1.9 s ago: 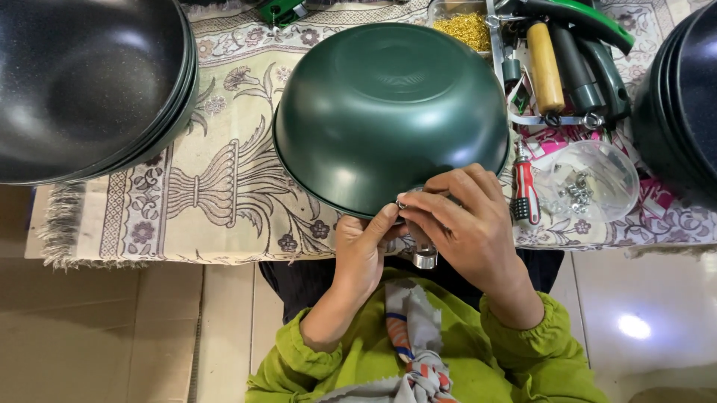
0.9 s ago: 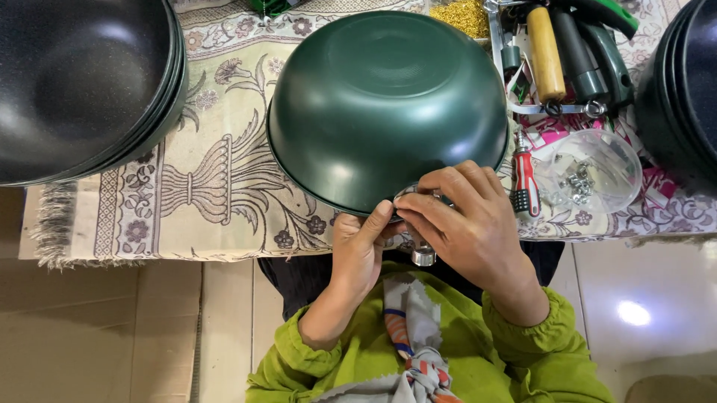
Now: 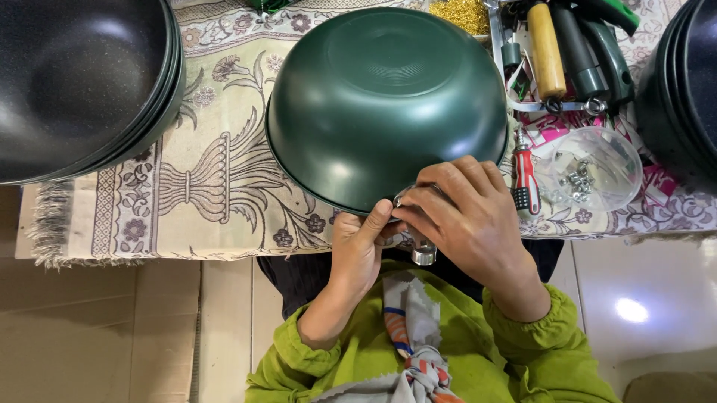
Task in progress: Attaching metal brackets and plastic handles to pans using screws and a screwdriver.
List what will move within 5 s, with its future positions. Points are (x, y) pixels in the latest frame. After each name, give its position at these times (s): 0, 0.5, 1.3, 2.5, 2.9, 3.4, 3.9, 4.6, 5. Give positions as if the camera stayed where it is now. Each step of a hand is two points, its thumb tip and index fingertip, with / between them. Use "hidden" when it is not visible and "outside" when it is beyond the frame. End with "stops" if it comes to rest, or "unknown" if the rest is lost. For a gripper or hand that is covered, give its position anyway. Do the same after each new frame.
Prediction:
green wok pan with black interior: (387, 109) (385, 108) (386, 108) (385, 108) (385, 108) (385, 107) (383, 104) (325, 96) (337, 100)
metal handle bracket: (422, 242) (421, 240) (422, 238) (416, 223) (417, 224) (418, 221) (400, 218) (248, 237) (239, 264)
black plastic handle: hidden hidden hidden hidden hidden hidden hidden (390, 168) (429, 117)
left hand: (385, 206)/(388, 188) (384, 208)/(389, 188) (383, 211)/(387, 193) (384, 209)/(388, 193) (381, 205)/(385, 189) (383, 205)/(388, 188) (368, 194)/(370, 183) (229, 215)/(239, 200) (226, 235)/(232, 224)
right hand: (393, 202)/(404, 197) (387, 207)/(398, 203) (388, 208)/(399, 201) (406, 250)/(411, 200) (403, 255)/(395, 198) (411, 246)/(412, 198) (410, 241)/(405, 194) (366, 180)/(378, 152) (424, 135)/(435, 100)

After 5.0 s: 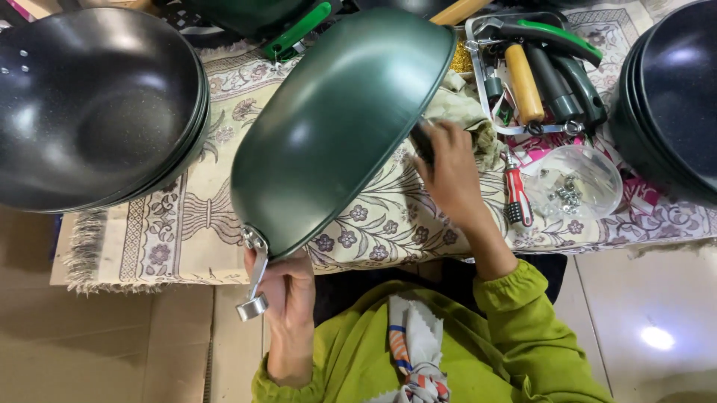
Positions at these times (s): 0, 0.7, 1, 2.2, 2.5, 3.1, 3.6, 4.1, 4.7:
green wok pan with black interior: (339, 129) (291, 138) (292, 191) (401, 184) (401, 183) (393, 187) (402, 186) (431, 198) (440, 194)
metal handle bracket: (257, 272) (155, 266) (156, 253) (282, 200) (282, 202) (270, 205) (283, 194) (299, 187) (298, 188)
flag-patterned screwdriver: (515, 189) (515, 189) (515, 189) (515, 189) (515, 189) (511, 185) (576, 256) (602, 239) (408, 173)
left hand: (245, 246)/(250, 237) (208, 256)/(204, 218) (192, 261)/(200, 207) (290, 204)/(291, 179) (276, 227)/(305, 203) (258, 214)/(280, 197) (279, 194)/(282, 178) (291, 189)/(298, 169) (307, 198)/(296, 172)
right hand: (418, 158)/(426, 127) (419, 119)/(421, 95) (403, 147)/(401, 117) (537, 188)/(542, 180) (546, 177)/(553, 174) (509, 200)/(526, 174) (590, 262)/(581, 240) (587, 252)/(615, 220) (414, 184)/(404, 161)

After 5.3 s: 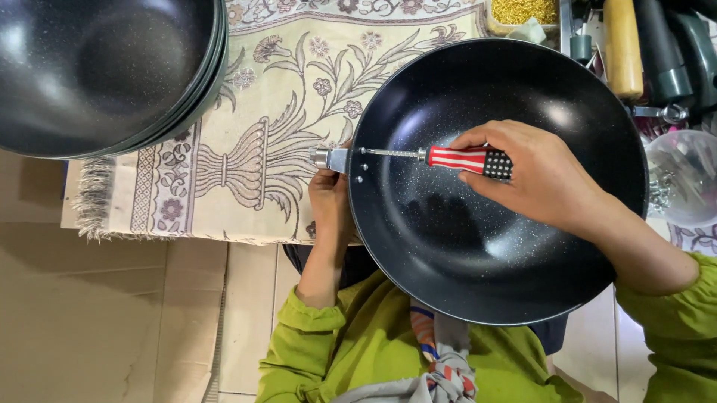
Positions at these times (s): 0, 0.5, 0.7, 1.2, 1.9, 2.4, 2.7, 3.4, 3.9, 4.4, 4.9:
green wok pan with black interior: (497, 181) (497, 181) (496, 182) (496, 183) (493, 183) (481, 187) (478, 186) (476, 188) (476, 189) (486, 188) (486, 188)
flag-patterned screwdriver: (454, 158) (449, 160) (447, 155) (446, 151) (445, 169) (446, 167) (446, 172) (442, 174) (443, 173) (453, 175) (449, 181)
left hand: (353, 159)/(354, 144) (355, 160)/(357, 147) (357, 161)/(357, 149) (357, 163)/(354, 151) (354, 163)/(354, 153) (367, 174)/(371, 159) (363, 170)/(363, 156) (353, 166)/(354, 150) (354, 164)/(354, 151) (349, 166)/(344, 152) (350, 164)/(345, 150)
right hand: (464, 176)/(455, 149) (465, 181)/(465, 147) (460, 172)/(463, 140) (481, 171)/(483, 134) (465, 198)/(478, 162) (471, 190)/(483, 159) (471, 198)/(481, 162) (465, 202)/(472, 168) (461, 199)/(464, 161) (482, 193)/(479, 167) (477, 194)/(475, 167)

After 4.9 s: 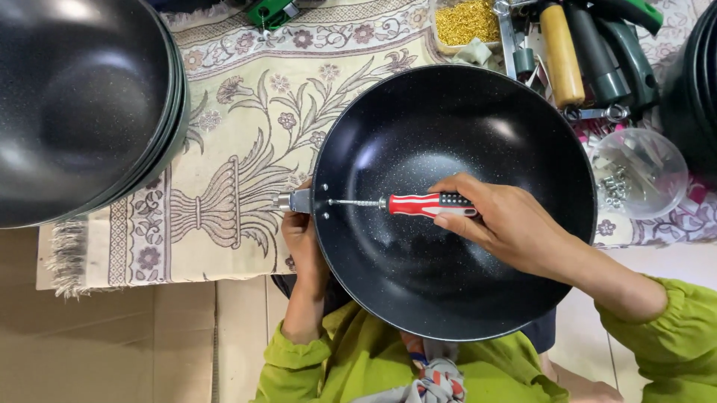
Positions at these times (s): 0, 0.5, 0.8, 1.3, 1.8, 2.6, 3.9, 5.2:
left hand: (318, 196)/(313, 182) (318, 195)/(314, 183) (319, 197)/(315, 186) (319, 198)/(314, 185) (320, 197)/(315, 183) (323, 199)/(318, 189) (307, 207)/(302, 192) (321, 224)/(301, 185)
right hand: (439, 215)/(435, 188) (436, 211)/(449, 181) (458, 228)/(460, 182) (454, 220)/(451, 181) (454, 224)/(446, 188) (448, 211)/(453, 177) (447, 228)/(442, 190) (448, 223)/(444, 191)

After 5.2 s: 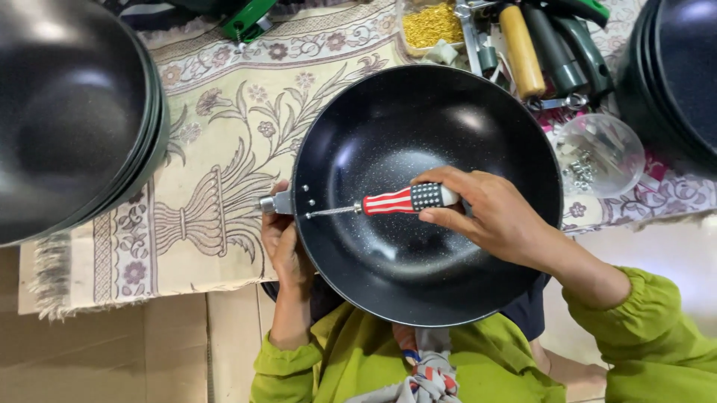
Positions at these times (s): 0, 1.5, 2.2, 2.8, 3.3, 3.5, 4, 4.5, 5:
right hand: (421, 211)/(416, 182) (422, 220)/(429, 183) (427, 207)/(424, 182) (417, 208)/(432, 184) (413, 228)/(417, 193) (416, 198)/(417, 186) (409, 228)/(415, 191) (415, 231)/(415, 196) (417, 233)/(413, 197)

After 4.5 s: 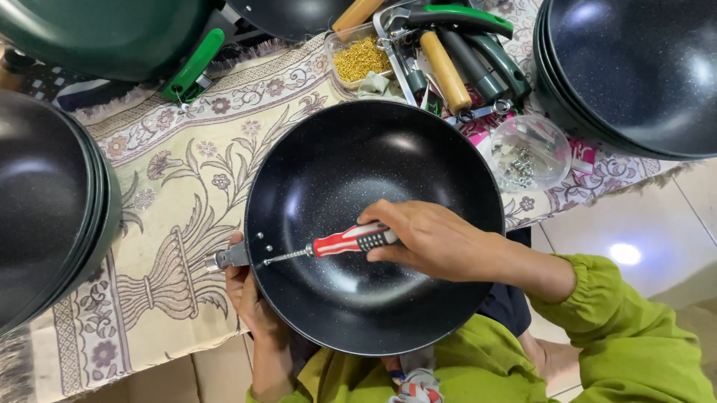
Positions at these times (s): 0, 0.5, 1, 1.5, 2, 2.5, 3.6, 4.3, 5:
green wok pan with black interior: (374, 227) (375, 227) (376, 226) (377, 226) (375, 227) (359, 253) (254, 192) (242, 157) (243, 160)
metal handle bracket: (230, 257) (229, 257) (228, 253) (228, 253) (225, 257) (242, 366) (314, 321) (323, 264) (325, 255)
flag-patterned screwdriver: (334, 243) (334, 244) (332, 238) (336, 241) (348, 247) (493, 227) (438, 172) (389, 165) (388, 170)
left hand: (258, 265)/(237, 237) (257, 264)/(236, 236) (254, 259)/(236, 233) (253, 259)/(236, 234) (244, 267)/(233, 234) (263, 358)/(249, 344) (317, 286)/(317, 276) (330, 229)/(318, 224) (352, 297)/(356, 319)
right hand: (371, 259)/(366, 225) (371, 261)/(361, 228) (358, 245)/(353, 213) (358, 242)/(359, 220) (371, 260)/(369, 231) (512, 262)/(513, 224) (454, 195)/(450, 174) (400, 188)/(389, 170) (404, 161)/(405, 137)

